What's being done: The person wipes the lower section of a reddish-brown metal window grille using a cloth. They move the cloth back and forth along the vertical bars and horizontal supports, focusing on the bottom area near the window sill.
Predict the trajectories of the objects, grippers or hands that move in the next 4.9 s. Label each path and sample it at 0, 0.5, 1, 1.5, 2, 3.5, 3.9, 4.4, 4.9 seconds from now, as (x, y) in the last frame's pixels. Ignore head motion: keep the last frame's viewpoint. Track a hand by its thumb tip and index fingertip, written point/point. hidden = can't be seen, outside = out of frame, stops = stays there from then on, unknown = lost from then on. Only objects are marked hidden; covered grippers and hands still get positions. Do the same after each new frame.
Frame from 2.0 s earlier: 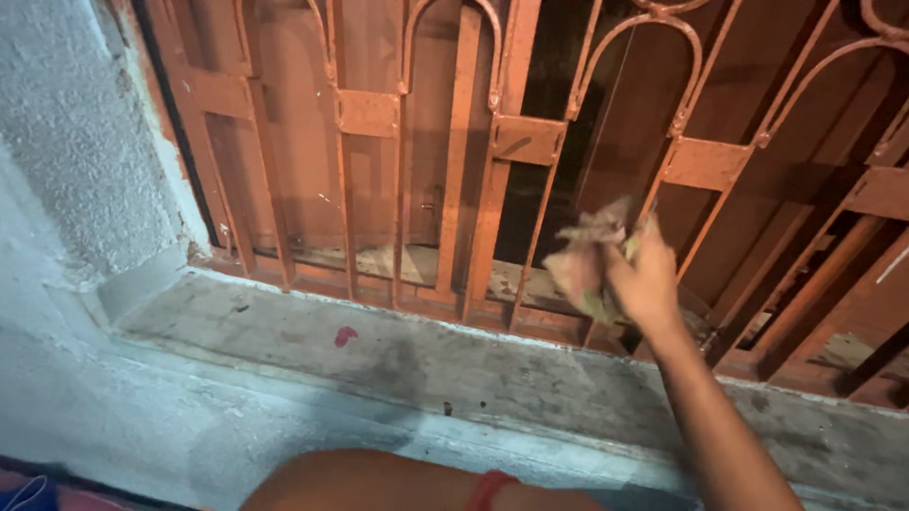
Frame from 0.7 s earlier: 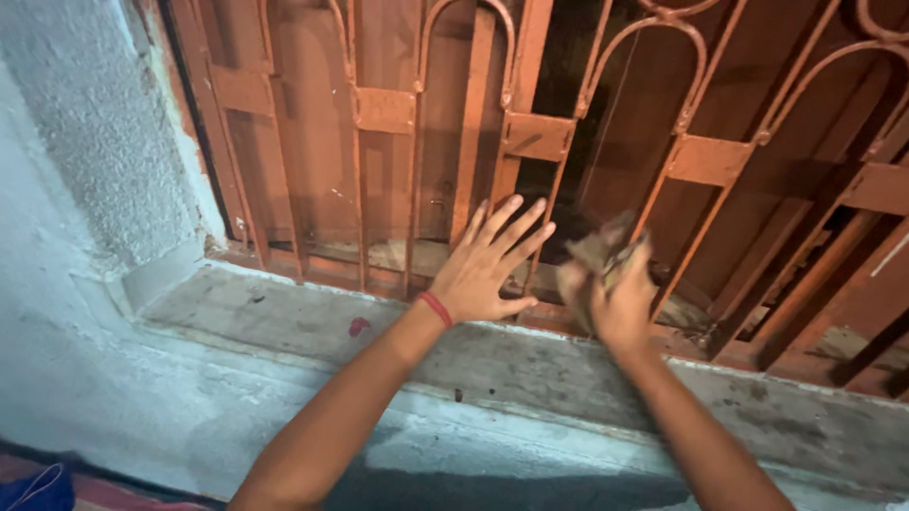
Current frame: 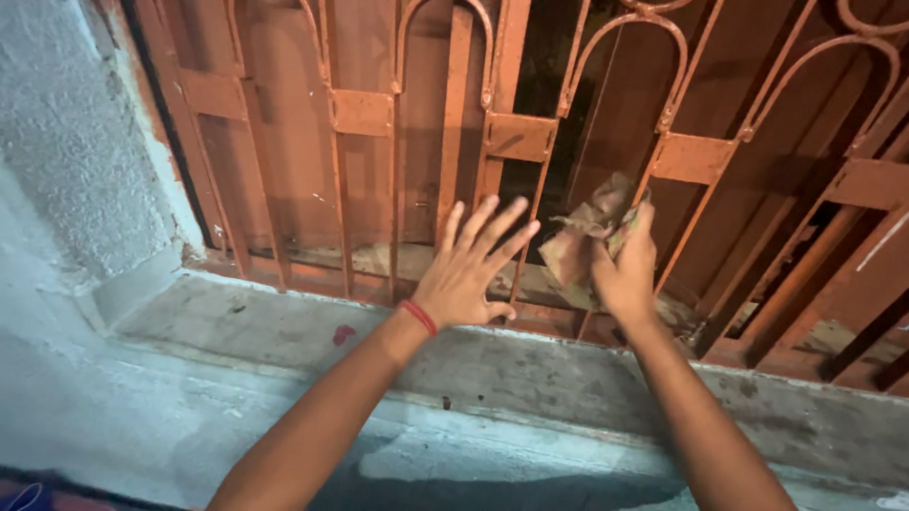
crumpled greenish-beige cloth: (588, 238) (567, 286) (596, 235) (605, 272) (626, 281) (619, 255) (636, 246) (645, 207) (629, 255)
left hand: (514, 322)/(532, 221) (524, 304)/(539, 226) (538, 314)/(540, 238) (562, 315)/(561, 245) (617, 329)/(607, 243) (638, 289)/(576, 219) (619, 277)/(593, 197) (654, 197)/(629, 166) (631, 277)/(628, 202)
right hand: (599, 237)/(621, 205) (576, 289)/(592, 258) (606, 229)/(633, 189) (619, 270)/(644, 232) (639, 293)/(649, 234) (739, 237)/(828, 215) (714, 239)/(834, 212) (731, 235)/(756, 218) (731, 234)/(758, 221)

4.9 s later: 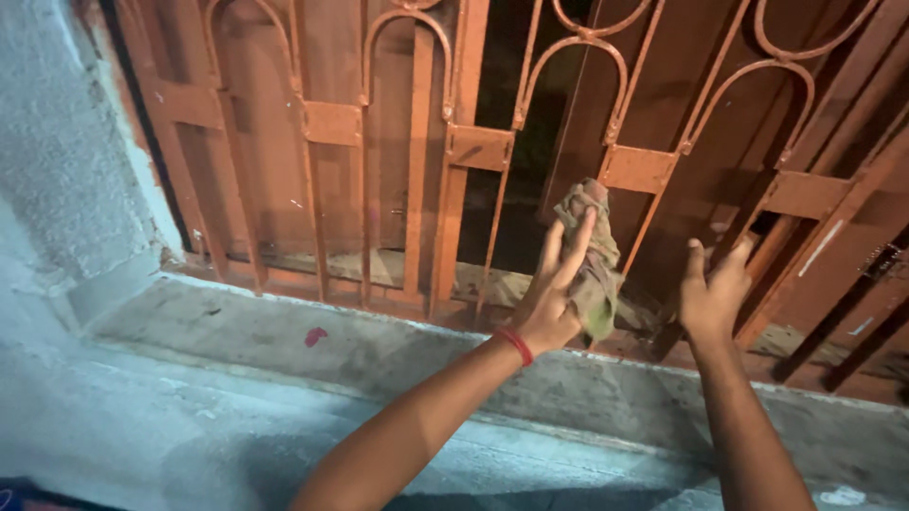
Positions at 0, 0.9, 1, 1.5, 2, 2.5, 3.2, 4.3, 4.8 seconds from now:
crumpled greenish-beige cloth: (591, 258) (622, 191) (624, 191) (602, 247) (625, 195) (598, 264) (624, 195) (625, 192) (585, 289)
left hand: (594, 281)/(587, 208) (597, 207)/(587, 155) (599, 208)/(591, 158) (580, 262)/(571, 217) (602, 200)/(593, 150) (579, 275)/(570, 240) (602, 212)/(594, 168) (604, 199)/(599, 149) (568, 294)/(567, 255)

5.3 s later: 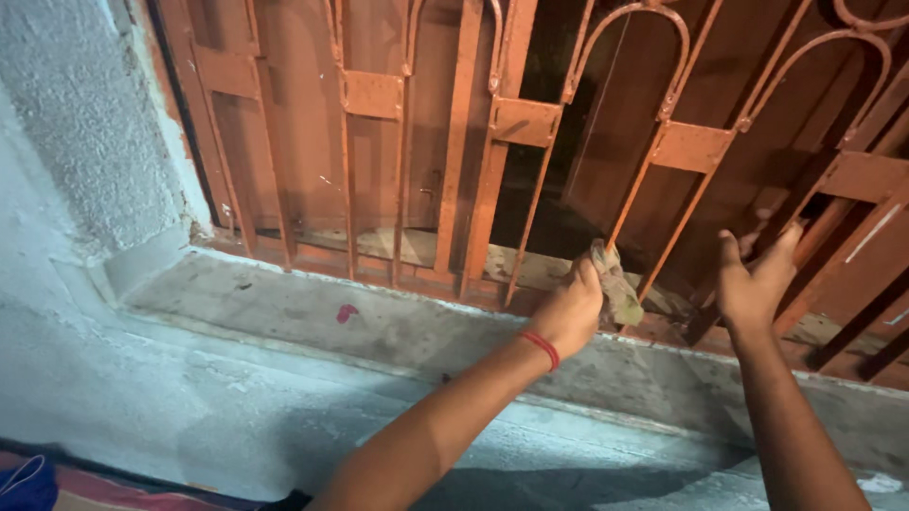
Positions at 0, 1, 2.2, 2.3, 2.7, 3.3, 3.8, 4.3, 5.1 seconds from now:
crumpled greenish-beige cloth: (615, 284) (616, 281) (608, 286) (607, 286) (616, 257) (612, 289) (655, 207) (608, 285) (624, 234)
left hand: (585, 297)/(587, 251) (594, 299)/(588, 239) (581, 303)/(591, 248) (583, 303)/(593, 251) (599, 274)/(609, 219) (590, 305)/(598, 265) (635, 226)/(626, 178) (608, 304)/(590, 250) (599, 242)/(594, 208)
right hand: (726, 235)/(762, 218) (703, 291)/(707, 264) (709, 302)/(716, 295) (714, 303)/(721, 291) (715, 341)/(701, 332) (681, 301)/(676, 297) (762, 250)/(791, 239) (732, 246)/(736, 238) (726, 250)/(732, 242)

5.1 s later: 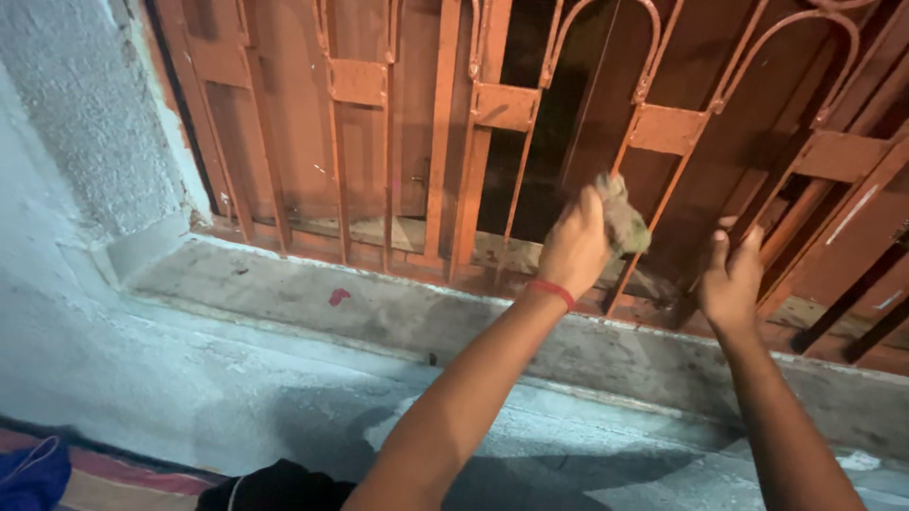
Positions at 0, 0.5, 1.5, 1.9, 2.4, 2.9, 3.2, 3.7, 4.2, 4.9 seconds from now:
crumpled greenish-beige cloth: (621, 216) (588, 273) (671, 247) (771, 206) (642, 214) (656, 198) (630, 269) (643, 220) (630, 254) (661, 232)
left hand: (596, 224)/(591, 189) (566, 285)/(573, 240) (584, 240)/(571, 196) (518, 175)/(510, 144) (530, 191)/(521, 143) (449, 165)/(436, 129) (464, 169)/(439, 134) (500, 181)/(466, 134) (542, 193)/(528, 156) (570, 239)/(517, 172)
right hand: (724, 233)/(731, 225) (734, 229)/(742, 220) (712, 236)/(696, 232) (769, 235)/(813, 212) (652, 216)/(649, 204) (660, 200)/(654, 186) (623, 286)/(623, 263) (658, 217)/(711, 180) (636, 241)/(629, 228) (667, 226)/(675, 218)

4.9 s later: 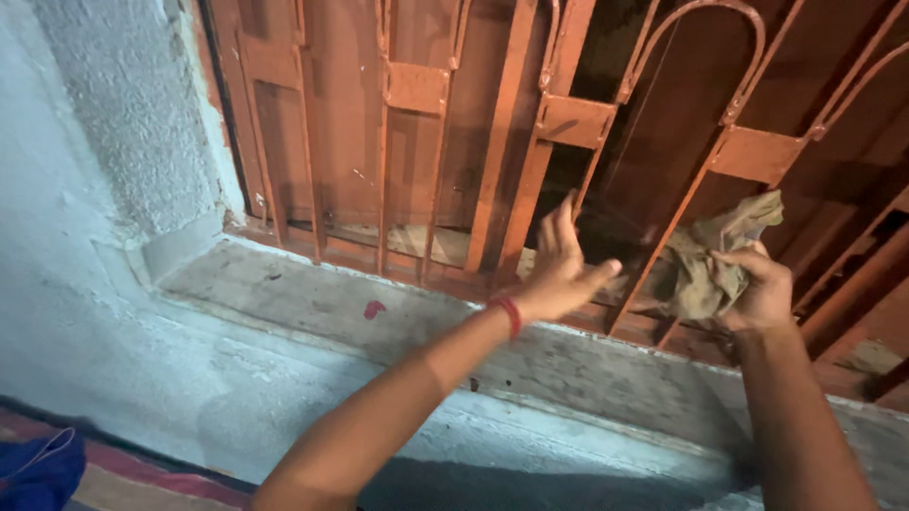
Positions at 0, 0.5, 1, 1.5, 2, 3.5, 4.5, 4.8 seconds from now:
crumpled greenish-beige cloth: (713, 258) (724, 263) (719, 263) (784, 215) (794, 216) (748, 209) (741, 239) (743, 219)
left hand: (621, 262)/(568, 189) (634, 283)/(706, 263) (697, 270)/(692, 244) (609, 212)/(603, 171) (607, 199)/(583, 147) (584, 252)/(579, 183) (607, 269)/(578, 178) (602, 270)/(573, 181)
right hand: (720, 253)/(729, 245) (740, 262)/(729, 212) (686, 281)/(733, 235) (724, 221)/(796, 199) (833, 213)/(859, 202) (721, 198)/(777, 178) (750, 251)/(784, 235) (736, 221)/(800, 227)

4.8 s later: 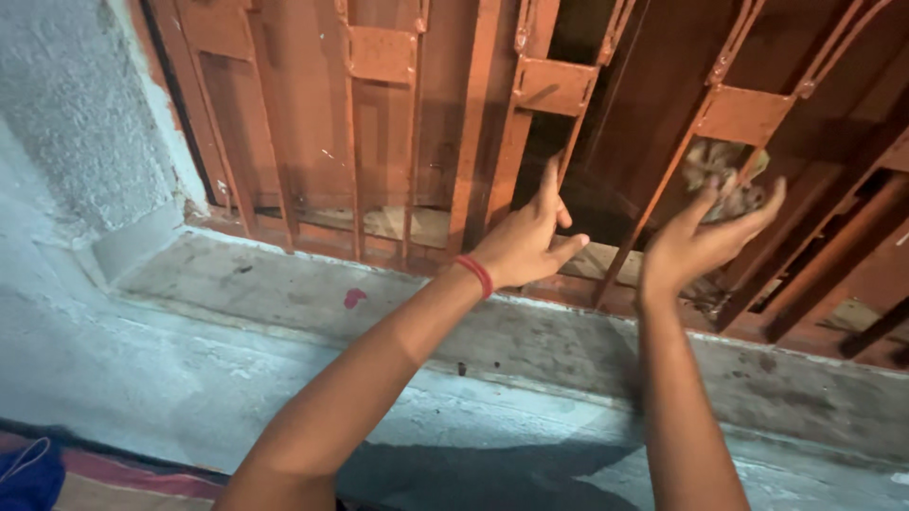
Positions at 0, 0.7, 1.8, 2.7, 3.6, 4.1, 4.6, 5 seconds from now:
crumpled greenish-beige cloth: (724, 180) (669, 236) (690, 208) (715, 188) (715, 175) (667, 244) (691, 218) (689, 203)
right hand: (717, 182)/(782, 184) (672, 243)/(718, 214) (694, 201)/(701, 189) (717, 183)/(739, 137) (720, 173)/(762, 137) (673, 236)/(682, 218) (702, 214)/(717, 185) (680, 204)/(711, 173)

